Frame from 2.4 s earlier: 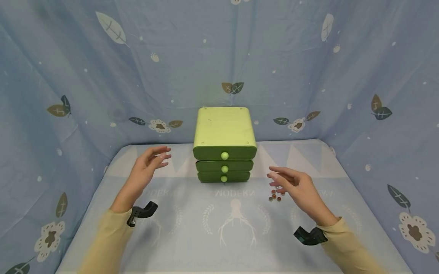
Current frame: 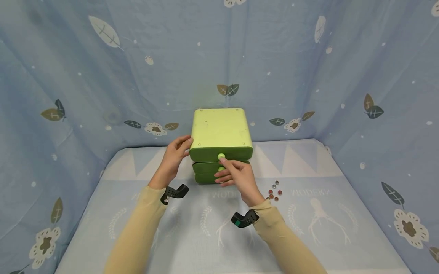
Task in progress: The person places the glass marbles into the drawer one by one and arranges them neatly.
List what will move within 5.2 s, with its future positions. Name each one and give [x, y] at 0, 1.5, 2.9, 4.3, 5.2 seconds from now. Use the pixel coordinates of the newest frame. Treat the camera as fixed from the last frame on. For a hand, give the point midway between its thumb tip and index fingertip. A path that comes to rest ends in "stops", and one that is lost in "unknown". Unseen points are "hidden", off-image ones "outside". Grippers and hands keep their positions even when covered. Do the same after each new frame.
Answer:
green top drawer: [222, 155] [221, 159] [222, 165] [223, 172] [222, 176]
right hand: [217, 161] [215, 162] [216, 179] [216, 199] [215, 210]

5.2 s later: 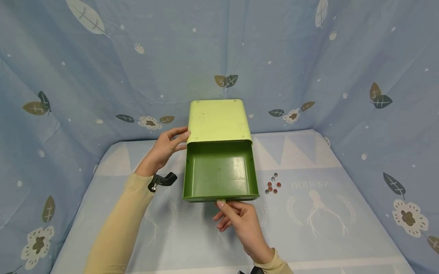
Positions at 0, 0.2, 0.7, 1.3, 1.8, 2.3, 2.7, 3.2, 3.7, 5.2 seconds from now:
right hand: [214, 208] [215, 208] [217, 209] [217, 208] [216, 209] [220, 222] [232, 218] [250, 207] [267, 194] [274, 188]

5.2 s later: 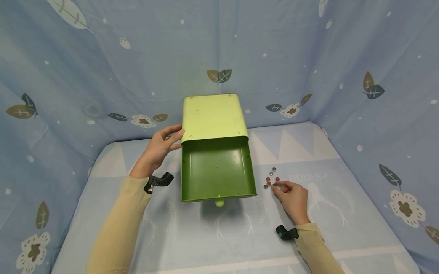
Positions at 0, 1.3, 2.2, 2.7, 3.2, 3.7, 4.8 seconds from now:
dark red glass marble: [274, 186] [270, 189] [266, 185] [262, 179] [250, 165] [232, 150] [216, 144]
right hand: [272, 185] [268, 190] [264, 187] [261, 181] [248, 168] [229, 153] [213, 146]

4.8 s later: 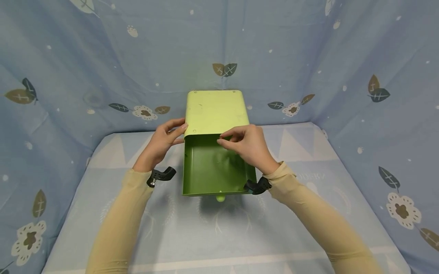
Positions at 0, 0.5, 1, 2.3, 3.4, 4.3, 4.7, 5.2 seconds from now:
dark red glass marble: [220, 139] [216, 140] [215, 141] [211, 148] [233, 192] stops
right hand: [217, 141] [214, 142] [212, 144] [208, 151] [211, 154] [218, 142] [224, 138] [248, 136]

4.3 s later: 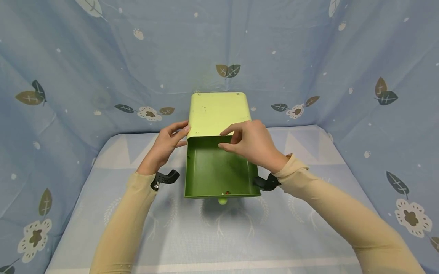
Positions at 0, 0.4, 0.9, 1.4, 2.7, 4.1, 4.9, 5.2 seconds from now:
right hand: [219, 142] [225, 138] [248, 137] [273, 139] [277, 176] [278, 179] [281, 176] [281, 173]

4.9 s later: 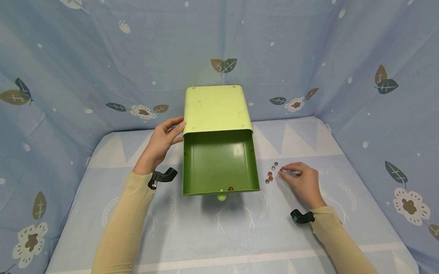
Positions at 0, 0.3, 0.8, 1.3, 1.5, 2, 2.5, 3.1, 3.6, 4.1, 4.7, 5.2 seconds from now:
red glass marble: [281, 170] [281, 168] [280, 166] [278, 163] [276, 162] [269, 160] [259, 154] [249, 144] [238, 135] [229, 131] [218, 134] [213, 140]
right hand: [280, 171] [280, 168] [279, 167] [277, 166] [275, 165] [269, 162] [259, 157] [247, 146] [237, 137] [228, 132] [216, 137] [209, 143]

